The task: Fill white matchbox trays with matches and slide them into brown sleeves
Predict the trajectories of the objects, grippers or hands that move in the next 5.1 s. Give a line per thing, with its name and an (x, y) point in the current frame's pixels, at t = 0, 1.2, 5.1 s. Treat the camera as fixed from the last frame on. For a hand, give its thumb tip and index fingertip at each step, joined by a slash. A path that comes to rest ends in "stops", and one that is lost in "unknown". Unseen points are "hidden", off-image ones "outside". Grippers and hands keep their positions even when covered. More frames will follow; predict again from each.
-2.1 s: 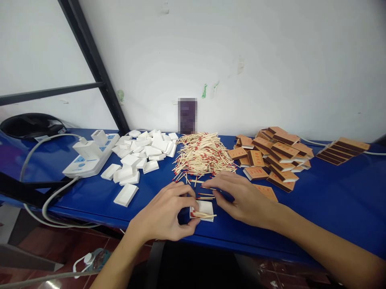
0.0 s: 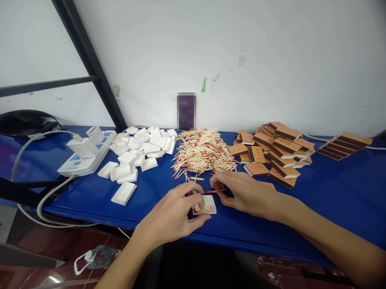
small bunch of red-tipped matches: (215, 191) (202, 203) hidden
right hand: (223, 192)/(216, 192) (210, 206)/(203, 209) unknown

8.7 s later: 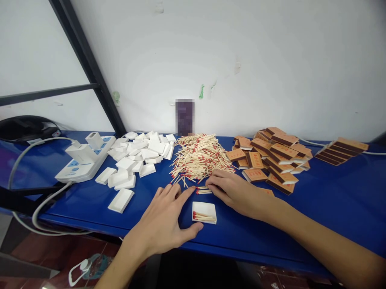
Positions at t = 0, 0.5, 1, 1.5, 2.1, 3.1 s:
bunch of red-tipped matches: (204, 190) (202, 194) (204, 199) stops
left hand: (200, 225)/(196, 188) (197, 230)/(196, 213) (181, 194)/(185, 186) (186, 197)/(192, 188) stops
right hand: (210, 185)/(210, 192) (208, 195)/(209, 199) (213, 189)/(204, 187) (211, 185)/(205, 184) (210, 185)/(207, 187) (208, 190)/(205, 191)

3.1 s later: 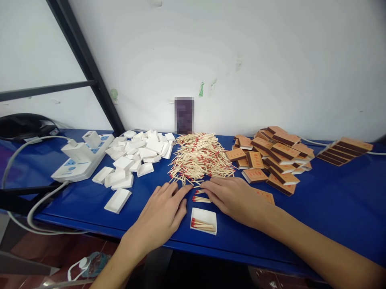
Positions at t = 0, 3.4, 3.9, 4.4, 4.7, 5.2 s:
right hand: (207, 190)/(204, 191) (209, 187)/(205, 189) (210, 199)/(200, 205) (210, 200)/(201, 206) (209, 196)/(201, 198) (211, 195)/(202, 195)

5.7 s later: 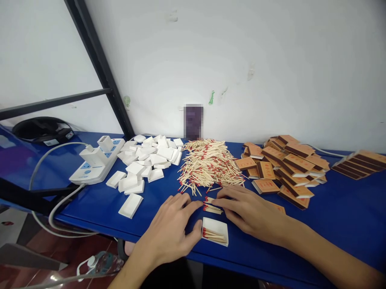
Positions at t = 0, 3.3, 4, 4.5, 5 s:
bunch of red-tipped matches: (212, 206) (213, 206) (214, 204) (216, 203) (212, 226)
left hand: (198, 221)/(204, 205) outside/(239, 277) (208, 240)/(202, 220) (208, 243)/(200, 223) (210, 242)/(200, 222)
right hand: (224, 207)/(212, 207) (213, 206)/(208, 207) (218, 205)/(211, 209) (218, 203)/(210, 205) (217, 228)/(211, 235)

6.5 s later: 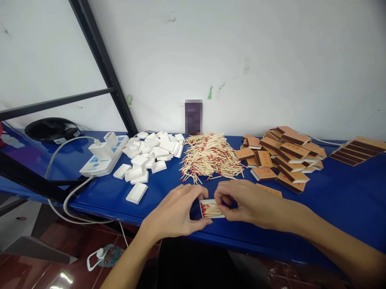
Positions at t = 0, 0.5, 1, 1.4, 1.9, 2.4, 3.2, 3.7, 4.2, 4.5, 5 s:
few red-tipped matches: hidden (227, 182) (235, 187) (230, 185) (229, 182) (230, 181) (226, 189) (213, 190) (208, 193) stops
left hand: (208, 221)/(206, 202) (210, 221)/(210, 207) (208, 221)/(213, 205) (210, 224)/(214, 199) (211, 222)/(214, 195) (215, 231)/(211, 192) (215, 231)/(212, 195) (213, 224)/(212, 194) (183, 182)/(188, 186) (188, 186)/(193, 184) (186, 186)/(192, 183)
right hand: (222, 206)/(224, 208) (228, 185)/(237, 192) (241, 189)/(239, 189) (230, 184)/(227, 177) (231, 181)/(230, 179) (234, 181)/(235, 184) (231, 187)/(234, 192) (212, 186)/(211, 189) (214, 191)/(213, 194) (213, 186)/(210, 189) (208, 185)/(195, 187)

